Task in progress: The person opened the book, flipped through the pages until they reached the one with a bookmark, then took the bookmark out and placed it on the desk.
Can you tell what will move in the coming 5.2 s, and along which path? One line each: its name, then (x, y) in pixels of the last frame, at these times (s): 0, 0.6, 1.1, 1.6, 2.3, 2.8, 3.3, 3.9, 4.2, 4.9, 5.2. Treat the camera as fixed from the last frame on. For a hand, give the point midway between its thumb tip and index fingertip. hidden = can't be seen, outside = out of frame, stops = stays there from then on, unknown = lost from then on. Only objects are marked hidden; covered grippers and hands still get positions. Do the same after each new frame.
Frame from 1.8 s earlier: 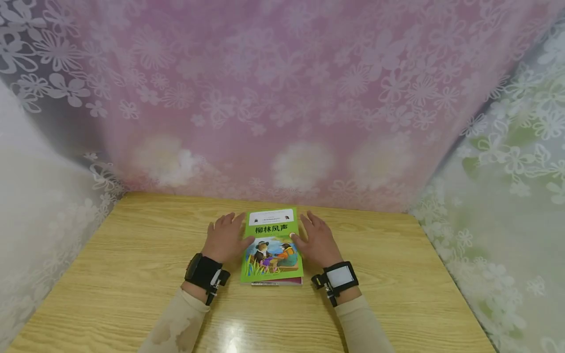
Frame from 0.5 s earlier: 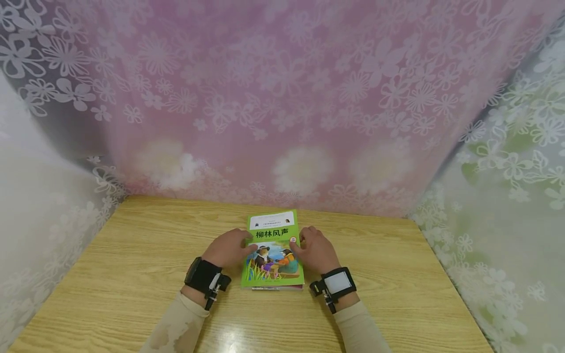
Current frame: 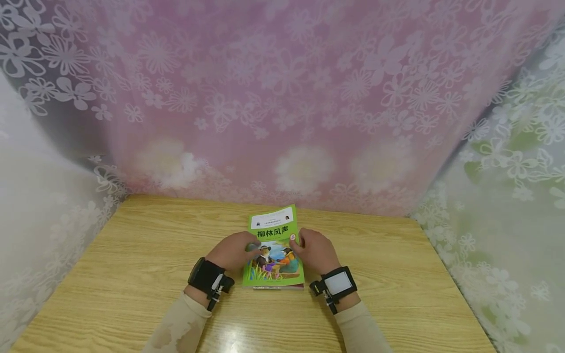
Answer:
green illustrated book: (274, 249) (271, 250) (269, 250) (270, 250) (270, 251) (270, 251) (270, 251) (267, 250) (264, 249) (249, 249) (248, 250)
left hand: (266, 249) (268, 249) (271, 250) (270, 250) (268, 248) (271, 251) (273, 247) (261, 227) (248, 233) (238, 239) (252, 246)
right hand: (300, 245) (287, 246) (270, 250) (271, 249) (280, 255) stops

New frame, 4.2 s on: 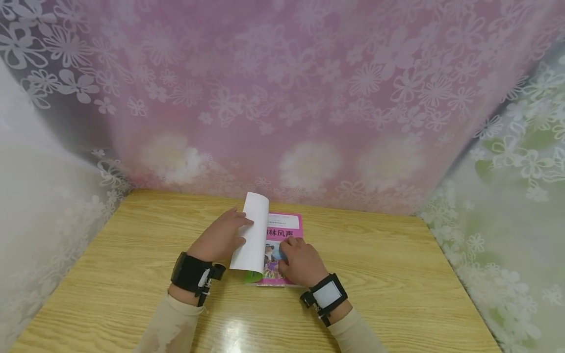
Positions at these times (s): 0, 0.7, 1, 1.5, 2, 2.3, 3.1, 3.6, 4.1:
green illustrated book: (268, 247) (253, 247) stops
left hand: (252, 230) (242, 236) (256, 244) (263, 246) (263, 247) (263, 247) (264, 243) (265, 240) (264, 236)
right hand: (285, 257) (285, 257) (284, 257) (284, 257) (284, 257) (284, 258) (286, 244) (281, 253) (261, 251)

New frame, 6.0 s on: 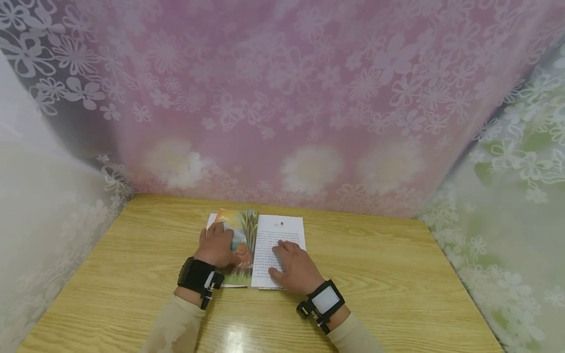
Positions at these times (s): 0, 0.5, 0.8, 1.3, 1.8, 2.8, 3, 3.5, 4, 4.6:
left hand: (243, 245) (258, 245) (258, 245) (256, 247) (256, 246) (256, 246) (256, 246) (256, 246) (256, 246) (260, 240)
right hand: (276, 258) (276, 258) (275, 258) (276, 258) (276, 258) (276, 258) (275, 258) (288, 249) (289, 248) (281, 248)

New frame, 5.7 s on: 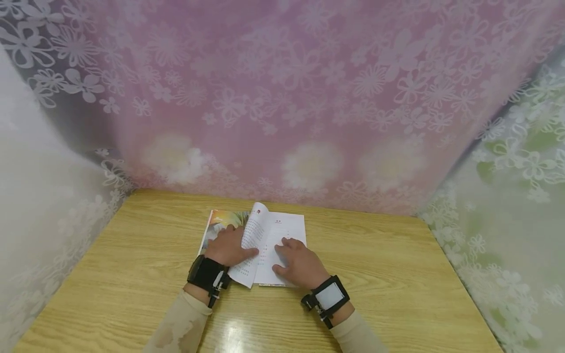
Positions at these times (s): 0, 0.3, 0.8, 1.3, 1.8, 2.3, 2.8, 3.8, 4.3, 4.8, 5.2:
left hand: (256, 239) (249, 230) (246, 232) (229, 236) (241, 247) (259, 242) (255, 240) stops

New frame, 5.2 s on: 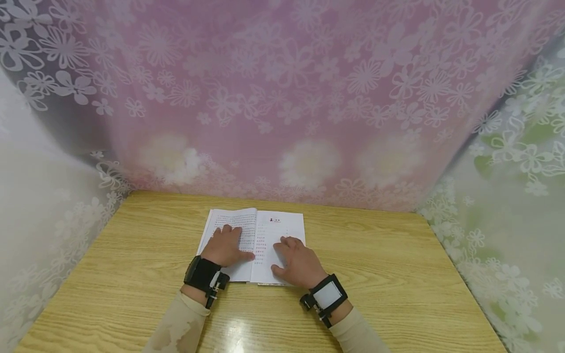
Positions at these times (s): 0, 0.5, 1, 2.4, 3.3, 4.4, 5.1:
left hand: (252, 242) (252, 243) (252, 243) (245, 226) (239, 219) (252, 241) (253, 241)
right hand: (277, 256) (285, 251) (284, 250) (264, 260) (243, 288) (260, 270) (278, 258)

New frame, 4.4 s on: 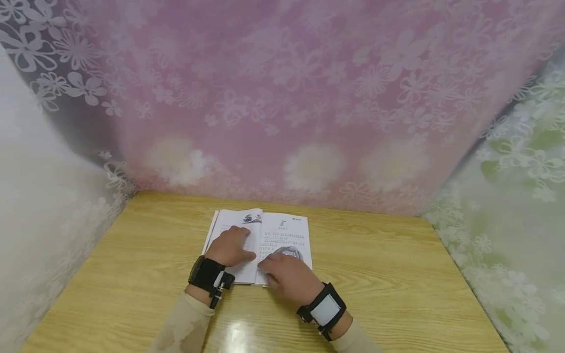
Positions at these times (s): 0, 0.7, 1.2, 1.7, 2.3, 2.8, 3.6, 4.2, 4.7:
left hand: (257, 243) (258, 243) (258, 243) (258, 243) (258, 243) (257, 243) (262, 241) (252, 233) (242, 221)
right hand: (266, 272) (282, 260) (291, 251) (300, 247) (293, 250) (282, 244) (268, 253) (260, 274) (255, 284)

